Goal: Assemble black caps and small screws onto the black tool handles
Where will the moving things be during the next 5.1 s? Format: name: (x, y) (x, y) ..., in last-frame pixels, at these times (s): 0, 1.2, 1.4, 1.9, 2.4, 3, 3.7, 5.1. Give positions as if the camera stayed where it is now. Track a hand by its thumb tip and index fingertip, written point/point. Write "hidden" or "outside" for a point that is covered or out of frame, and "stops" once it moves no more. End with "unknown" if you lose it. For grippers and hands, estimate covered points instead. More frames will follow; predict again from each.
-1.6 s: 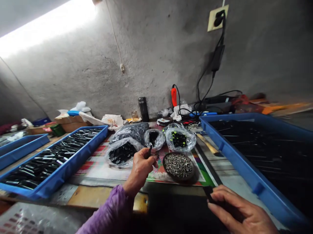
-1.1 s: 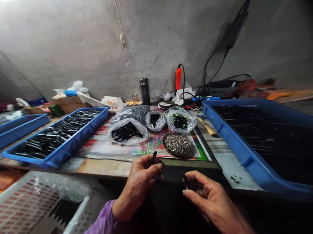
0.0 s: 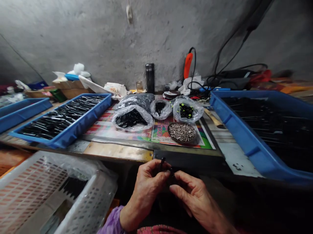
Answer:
black tool handle: (172, 179) (169, 185) (170, 185) (173, 189) (169, 187) (168, 186) (170, 187) (171, 189)
small black cap: (162, 162) (160, 162) (158, 162) (154, 168) (164, 175) (167, 174) (169, 176) hidden
left hand: (173, 172)/(171, 168) (171, 173)/(167, 169) (169, 171)/(165, 168) (159, 170)/(159, 178) (167, 179)/(171, 183) (170, 178)/(173, 184) (172, 185)/(173, 192) (173, 183)/(173, 194)
right hand: (170, 185)/(170, 189) (166, 187)/(167, 193) (166, 186)/(166, 191) (167, 183)/(165, 175) (167, 184)/(164, 173) (167, 185)/(164, 174) (169, 178)/(169, 179) (168, 179)/(171, 183)

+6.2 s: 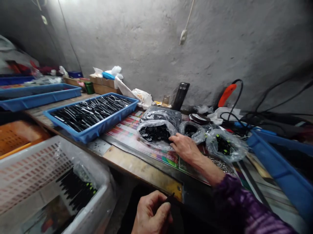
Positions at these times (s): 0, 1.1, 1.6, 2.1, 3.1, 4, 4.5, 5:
black tool handle: (166, 204) (164, 203) (167, 208) (189, 231) outside outside outside outside
flat black plastic clip: hidden (172, 137) (186, 177) (200, 214) (214, 233) outside outside outside
left hand: (172, 200)/(170, 211) (169, 201)/(166, 210) (172, 204)/(169, 214) (196, 228)/outside outside outside outside outside
right hand: (173, 143)/(171, 144) (170, 140)/(170, 136) (181, 181)/(179, 172) (198, 218)/(191, 206) (210, 229)/outside (209, 233)/outside outside/(196, 230) outside

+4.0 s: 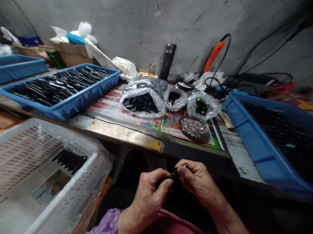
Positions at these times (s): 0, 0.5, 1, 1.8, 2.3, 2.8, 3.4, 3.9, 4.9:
black tool handle: (169, 179) (171, 179) (170, 180) (173, 171) (170, 162) (172, 162) (173, 163) (171, 165) (171, 167)
flat black plastic clip: (181, 169) (176, 174) (172, 176) (178, 165) (174, 157) (176, 156) (176, 155) (176, 158) (176, 159)
small silver screw: hidden hidden hidden hidden hidden (196, 136) (180, 162) (174, 165) hidden
left hand: (172, 179)/(174, 187) (173, 179)/(173, 187) (175, 181)/(170, 189) (179, 172)/(170, 177) (174, 162)/(167, 168) (176, 160)/(168, 168) (178, 162)/(169, 169) (174, 166)/(172, 172) (179, 169)/(172, 176)
right hand: (177, 165)/(178, 175) (176, 168)/(171, 167) (172, 168)/(172, 177) (193, 156)/(188, 153) (200, 137)/(196, 133) (200, 136)/(195, 137) (185, 161)/(182, 167) (180, 165)/(176, 168) (169, 165)/(170, 167)

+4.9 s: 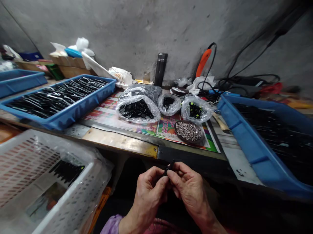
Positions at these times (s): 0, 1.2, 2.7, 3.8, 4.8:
black tool handle: (166, 173) (171, 180) (167, 179) (170, 181) (172, 182)
left hand: (173, 175)/(168, 182) (175, 179)/(170, 186) (174, 178)/(167, 185) (176, 180)/(169, 188) (175, 181)/(171, 181)
right hand: (164, 172)/(166, 173) (172, 167)/(169, 172) (166, 173)/(166, 175) (171, 167)/(169, 177) (173, 170)/(171, 175)

